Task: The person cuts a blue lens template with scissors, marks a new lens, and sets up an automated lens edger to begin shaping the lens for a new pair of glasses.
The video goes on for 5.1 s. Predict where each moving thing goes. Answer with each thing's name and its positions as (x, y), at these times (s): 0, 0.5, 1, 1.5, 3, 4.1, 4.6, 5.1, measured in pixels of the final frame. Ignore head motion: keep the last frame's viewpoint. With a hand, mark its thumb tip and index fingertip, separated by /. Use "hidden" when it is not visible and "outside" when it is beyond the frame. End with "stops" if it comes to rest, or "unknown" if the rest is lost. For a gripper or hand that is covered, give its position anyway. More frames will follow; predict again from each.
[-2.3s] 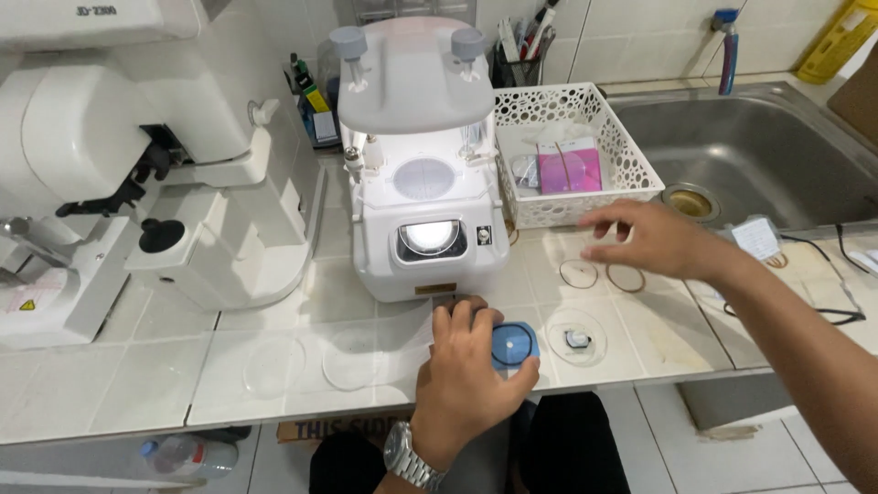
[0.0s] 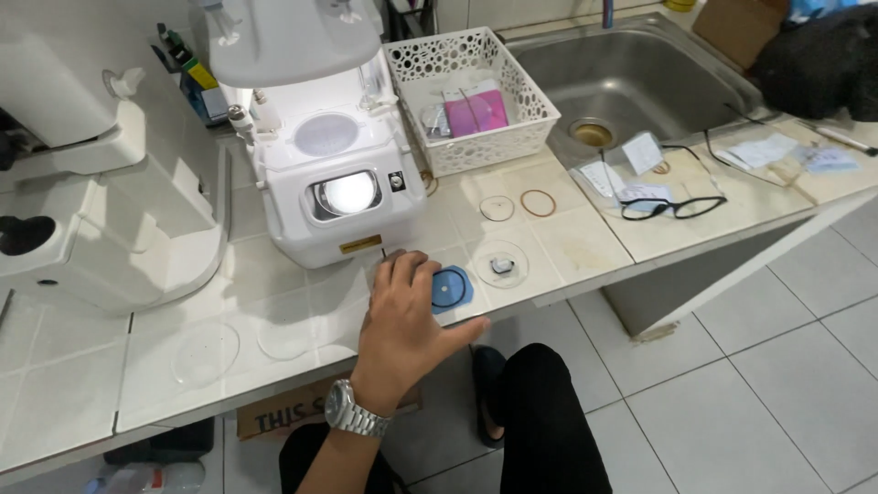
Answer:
blue plastic lens template: (449, 288) (441, 313) (449, 350) (419, 404) (423, 449) (426, 454) (433, 467) (431, 464)
mint green scissors: hidden (628, 405) (502, 343) (518, 413) outside outside stops
left hand: (477, 321)/(437, 272) (457, 351)/(429, 311) (468, 401)/(438, 338) (420, 416)/(424, 427) (433, 493)/(423, 490) (438, 488)/outside outside outside

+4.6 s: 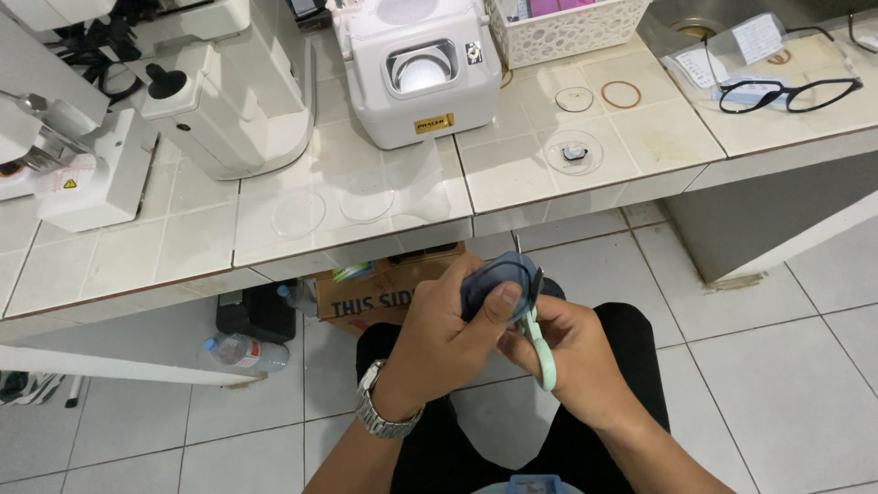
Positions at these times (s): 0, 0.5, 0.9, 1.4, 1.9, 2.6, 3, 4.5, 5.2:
blue plastic lens template: (499, 285) (497, 283) (499, 293) (495, 296) (490, 299) (493, 303) (492, 303) (492, 290) (498, 286)
mint green scissors: (534, 324) (533, 321) (539, 324) (538, 324) (536, 329) (537, 325) (536, 326) (535, 316) (544, 309)
left hand: (512, 289)/(494, 305) (510, 286)/(490, 301) (512, 298)/(497, 308) (509, 303)/(492, 314) (504, 305)/(484, 318) (508, 308)/(484, 325) (504, 308)/(484, 318) (500, 297)/(495, 311) (510, 287)/(500, 308)
right hand: (495, 333)/(496, 345) (503, 335)/(511, 360) (501, 337)/(504, 349) (506, 339)/(520, 356) (503, 342)/(527, 367) (507, 344)/(511, 358) (506, 343)/(526, 364) (503, 339)/(500, 351) (511, 326)/(512, 336)

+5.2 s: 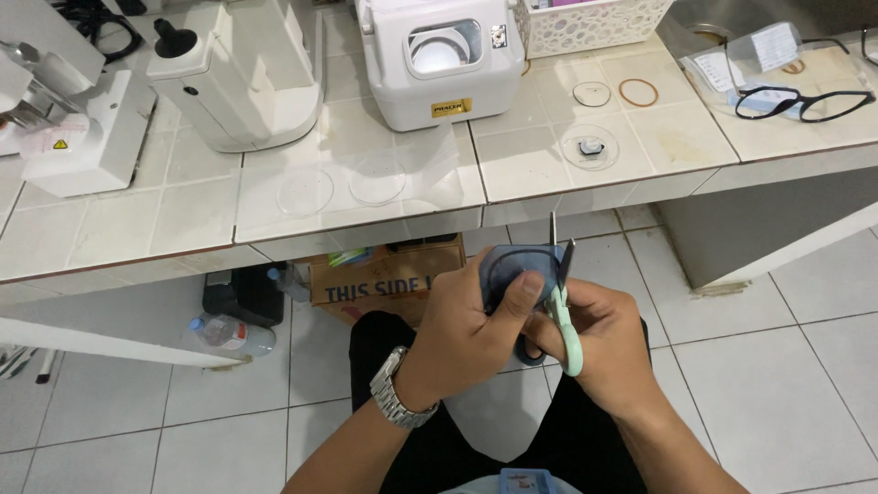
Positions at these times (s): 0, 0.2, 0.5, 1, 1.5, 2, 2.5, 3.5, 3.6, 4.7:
mint green scissors: (560, 303) (558, 304) (560, 305) (560, 305) (561, 312) (557, 307) (557, 309) (564, 308) (564, 302) (561, 327)
left hand: (535, 278)/(518, 300) (531, 280)/(519, 297) (533, 279)/(520, 297) (536, 281)/(517, 301) (538, 287)/(520, 305) (532, 289)/(515, 306) (533, 292)/(517, 310) (542, 284)/(526, 297) (541, 277)/(527, 286) (544, 300)/(534, 310)
right hand: (525, 319)/(526, 329) (522, 318)/(530, 337) (525, 317)/(532, 340) (528, 320)/(539, 345) (523, 323)/(525, 332) (528, 324)/(544, 347) (527, 327)/(551, 352) (532, 324)/(543, 345) (528, 320)/(532, 338) (522, 343)/(543, 361)

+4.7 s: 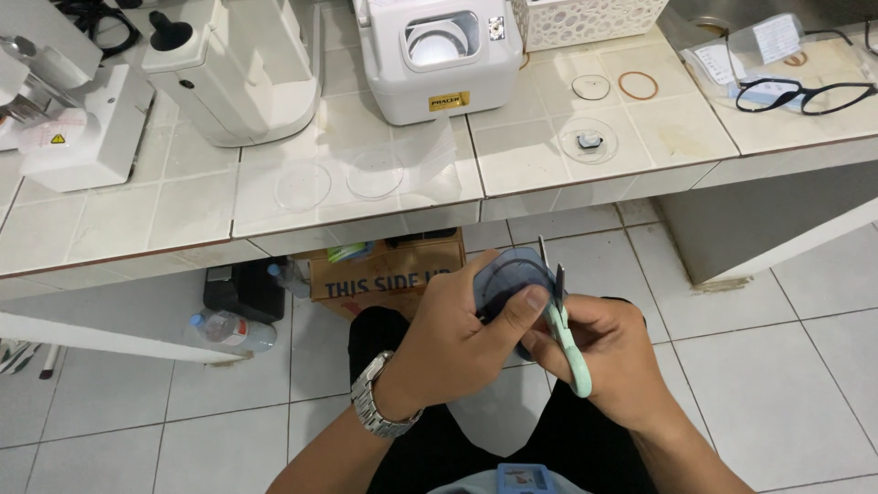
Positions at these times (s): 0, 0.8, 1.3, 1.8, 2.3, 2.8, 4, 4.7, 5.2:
left hand: (542, 292)/(532, 303) (541, 299)/(501, 325) (542, 311)/(503, 326) (539, 309)/(512, 316) (540, 308)/(513, 321) (528, 284)/(506, 309) (529, 287)/(485, 320) (532, 297)/(506, 318) (531, 300)/(505, 321)
right hand: (521, 337)/(541, 355) (521, 338)/(551, 365) (514, 345)/(539, 363) (513, 338)/(542, 369) (514, 340)/(541, 362) (513, 328)/(526, 350) (513, 335)/(526, 345) (514, 337)/(528, 350) (515, 338)/(538, 359)

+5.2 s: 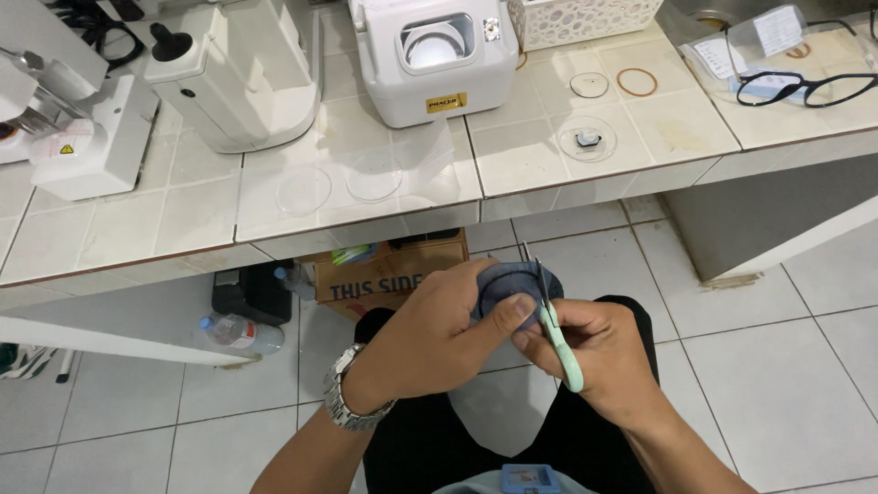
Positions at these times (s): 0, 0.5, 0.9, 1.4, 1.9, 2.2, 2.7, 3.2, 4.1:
blue plastic lens template: (513, 294) (514, 291) (511, 295) (509, 297) (518, 263) (517, 275) (516, 277) (513, 281) (517, 273)
mint green scissors: (550, 318) (551, 318) (548, 323) (549, 323) (551, 297) (551, 310) (550, 308) (550, 313) (553, 305)
left hand: (527, 299)/(503, 321) (531, 293)/(508, 316) (528, 305)/(520, 311) (527, 308)/(514, 308) (532, 276)/(514, 280) (530, 287)/(526, 285) (530, 290)/(528, 289) (528, 298)/(517, 300) (529, 277)/(516, 290)
right hand: (515, 337)/(538, 358) (516, 338)/(531, 354) (513, 343)/(534, 358) (514, 342)/(536, 361) (519, 318)/(522, 337) (514, 330)/(513, 328) (515, 326)/(522, 333) (520, 332)/(534, 354) (519, 325)/(516, 335)

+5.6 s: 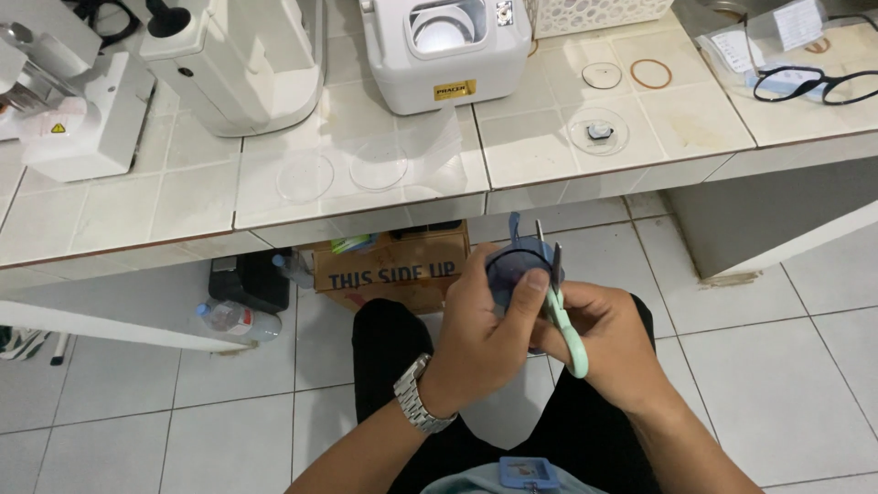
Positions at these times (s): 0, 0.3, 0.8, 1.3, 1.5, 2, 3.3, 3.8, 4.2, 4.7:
left hand: (537, 278)/(530, 272) (542, 284)/(534, 279) (540, 287)/(528, 284) (540, 288)/(520, 296) (544, 292)/(520, 304) (543, 291)/(518, 303) (543, 296)/(515, 310) (546, 287)/(533, 291) (542, 287)/(527, 296) (536, 287)/(508, 300)
right hand: (521, 328)/(528, 335) (526, 331)/(532, 338) (523, 325)/(532, 346) (520, 326)/(525, 336) (522, 329)/(527, 328) (527, 326)/(540, 348) (527, 329)/(544, 351) (535, 326)/(537, 332) (536, 326)/(537, 343) (534, 326)/(532, 346)

